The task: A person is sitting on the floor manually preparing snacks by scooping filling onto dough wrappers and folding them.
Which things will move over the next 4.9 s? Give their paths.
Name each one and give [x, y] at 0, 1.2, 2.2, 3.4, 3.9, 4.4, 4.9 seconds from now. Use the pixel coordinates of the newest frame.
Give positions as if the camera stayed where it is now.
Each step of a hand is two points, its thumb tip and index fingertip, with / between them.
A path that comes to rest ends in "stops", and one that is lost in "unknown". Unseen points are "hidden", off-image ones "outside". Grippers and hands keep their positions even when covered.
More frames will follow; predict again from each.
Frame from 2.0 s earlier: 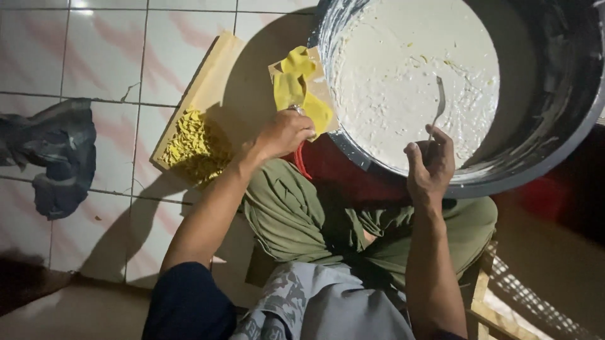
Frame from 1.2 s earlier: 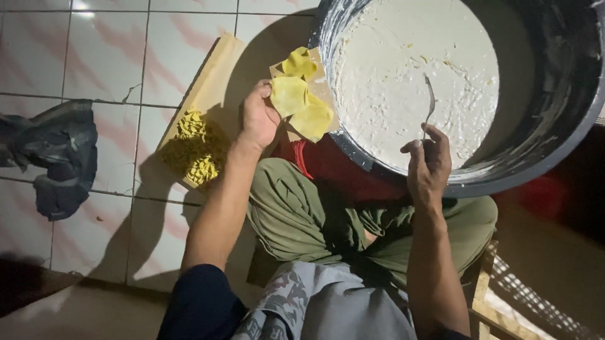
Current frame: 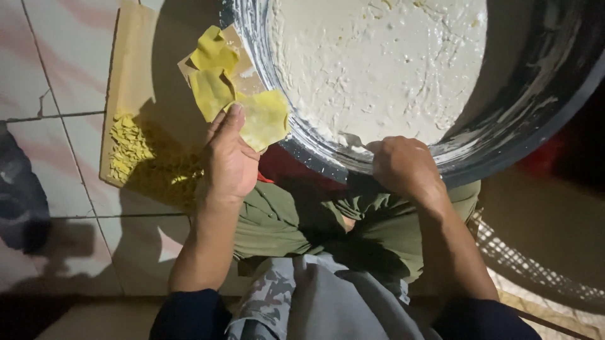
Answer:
metal fork: [361, 145] [370, 153] [335, 124] [366, 155] [396, 125] [430, 129] [400, 160]
yellow dough wrapper: [264, 119] [336, 118] [272, 111] [287, 130] [331, 139] [354, 164] [346, 176]
left hand: [235, 98]/[238, 112] [306, 101]/[327, 93] [237, 89]/[254, 79] [242, 121]/[270, 100] [308, 124]/[317, 123] [343, 164]/[361, 156] [339, 190]/[339, 193]
right hand: [383, 163]/[375, 164] [406, 192]/[390, 178] [351, 134]/[339, 131] [385, 187]/[382, 169] [365, 158]/[373, 134] [375, 163]/[382, 146] [357, 185]/[359, 176]

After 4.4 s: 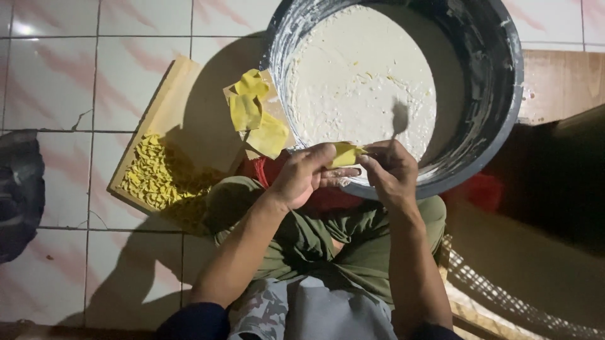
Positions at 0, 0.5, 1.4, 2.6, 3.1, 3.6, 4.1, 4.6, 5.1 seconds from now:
metal fork: [396, 132] [377, 149] [323, 128] [320, 133] [378, 128] [375, 135] [366, 131] [371, 135] [367, 136]
yellow dough wrapper: [345, 154] [339, 160] [299, 175] [301, 176] [128, 140] hidden hidden hidden hidden
left hand: [338, 145]/[350, 146] [335, 168]/[335, 165] [291, 175]/[299, 172] [289, 179]/[301, 180] [127, 143]/[129, 142] [194, 167]/[193, 171] [186, 168]/[188, 168] [229, 133]/[229, 124] [257, 124]/[250, 124]
right hand: [360, 157]/[365, 146] [346, 171]/[348, 163] [299, 171]/[314, 133] [303, 175]/[314, 137] [358, 162]/[369, 147] [362, 171]/[374, 149] [352, 173]/[366, 149] [360, 165]/[372, 146] [361, 164]/[368, 148]

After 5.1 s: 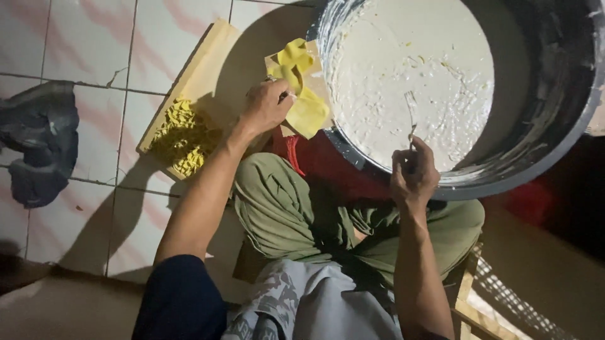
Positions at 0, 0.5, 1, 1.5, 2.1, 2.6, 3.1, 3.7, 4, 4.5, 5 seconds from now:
metal fork: [413, 126] [411, 127] [411, 125] [378, 107] [333, 80] [344, 82] [355, 81] [342, 80] [341, 80] [383, 83] [374, 138]
yellow dough wrapper: [286, 79] [300, 94] [315, 107] [303, 111] [300, 105] [303, 107] [303, 107] [304, 109] [303, 115] [330, 119] [343, 91]
left hand: [295, 99]/[287, 98] [278, 80]/[281, 82] [322, 128]/[316, 113] [289, 96]/[290, 98] [300, 116]/[289, 105] [300, 114]/[303, 110] [311, 123]/[314, 118] [295, 119]/[298, 120] [301, 119]/[303, 120] [321, 111]/[318, 109] [317, 82]/[321, 87]
right hand: [401, 156]/[412, 138] [398, 156]/[409, 139] [399, 155]/[409, 139] [362, 128]/[363, 131] [303, 115]/[318, 100] [309, 113]/[324, 108] [319, 118]/[336, 111] [311, 120]/[328, 107] [317, 110]/[326, 104] [372, 112]/[374, 100] [391, 153]/[377, 150]

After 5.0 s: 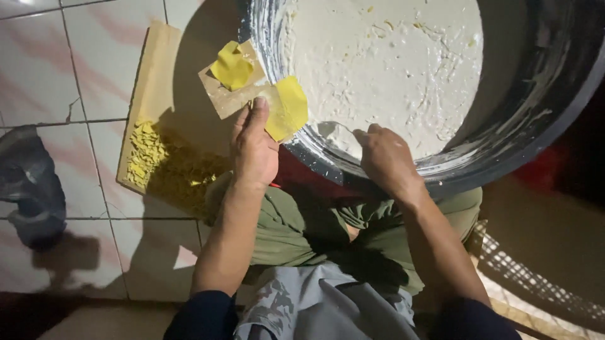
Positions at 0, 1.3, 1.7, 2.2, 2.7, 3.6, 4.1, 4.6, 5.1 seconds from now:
metal fork: [348, 131] [369, 138] [412, 135] [439, 111] [434, 164] [314, 131] [365, 116] [396, 121] [391, 117]
yellow dough wrapper: [284, 108] [343, 104] [344, 118] [365, 152] [369, 183] [298, 179] [156, 134] hidden hidden
left hand: [255, 100]/[264, 101] [311, 94]/[327, 86] [314, 101]/[331, 102] [360, 187]/[357, 154] [356, 196]/[357, 196] [282, 190]/[300, 191] [165, 144]/[163, 143] [193, 156]/[195, 157] [186, 156]/[181, 154]
right hand: [368, 147]/[354, 143] [390, 172]/[381, 153] [401, 165]/[410, 148] [390, 154]/[403, 130] [374, 181]/[389, 167] [306, 183]/[323, 138] [348, 151]/[367, 131] [370, 147]/[394, 133] [366, 148]/[383, 133]

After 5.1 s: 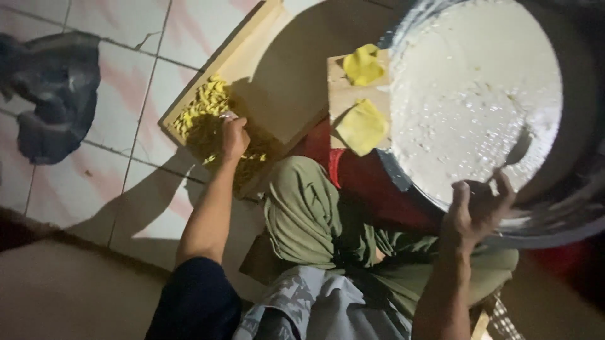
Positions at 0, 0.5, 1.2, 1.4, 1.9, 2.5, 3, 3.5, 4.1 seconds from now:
metal fork: [506, 162] [511, 162] [509, 159] [509, 155] [423, 167] [419, 181] [456, 168] [461, 173] [504, 178]
yellow dough wrapper: [362, 127] [367, 123] [349, 91] [352, 92] [396, 125] [404, 123] [403, 128] [452, 137] [461, 171]
left hand: [243, 127]/[242, 124] [353, 148]/[358, 140] [333, 78]/[335, 77] [343, 81]/[337, 82] [381, 105]/[375, 119] [389, 103]/[382, 120] [389, 108]/[394, 111] [437, 117]/[440, 119] [456, 143]/[458, 152]
right hand: [464, 181]/[491, 173] [470, 183]/[502, 172] [492, 186]/[499, 169] [495, 184]/[496, 166] [442, 188]/[424, 182] [435, 201]/[426, 200] [470, 198]/[463, 181] [471, 208]/[470, 191] [462, 190]/[479, 176]

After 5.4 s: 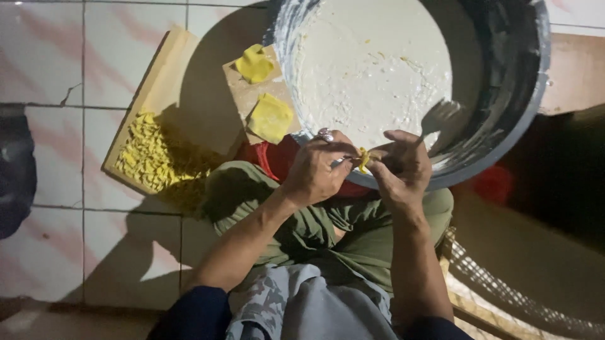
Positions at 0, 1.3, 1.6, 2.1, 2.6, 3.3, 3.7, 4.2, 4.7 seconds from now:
metal fork: [425, 132] [398, 127] [400, 128] [388, 125] [392, 122] [389, 117] [344, 140] [348, 151] [364, 132]
yellow dough wrapper: [270, 118] [270, 118] [270, 118] [270, 118] [274, 112] [243, 87] [283, 96] [281, 92] [330, 108]
left hand: [352, 158]/[358, 160] [190, 144]/[189, 133] [197, 157]/[198, 156] [194, 138]/[190, 128] [277, 143]/[276, 137] [217, 79]/[230, 80] [259, 96]/[260, 98] [254, 96]/[261, 99] [305, 104]/[318, 104]
right hand: [366, 160]/[387, 134] [379, 151]/[396, 136] [384, 152]/[398, 138] [370, 154]/[385, 137] [371, 149]/[390, 131] [394, 147]/[389, 130] [365, 159]/[351, 157] [361, 159]/[352, 159] [377, 164]/[372, 143]

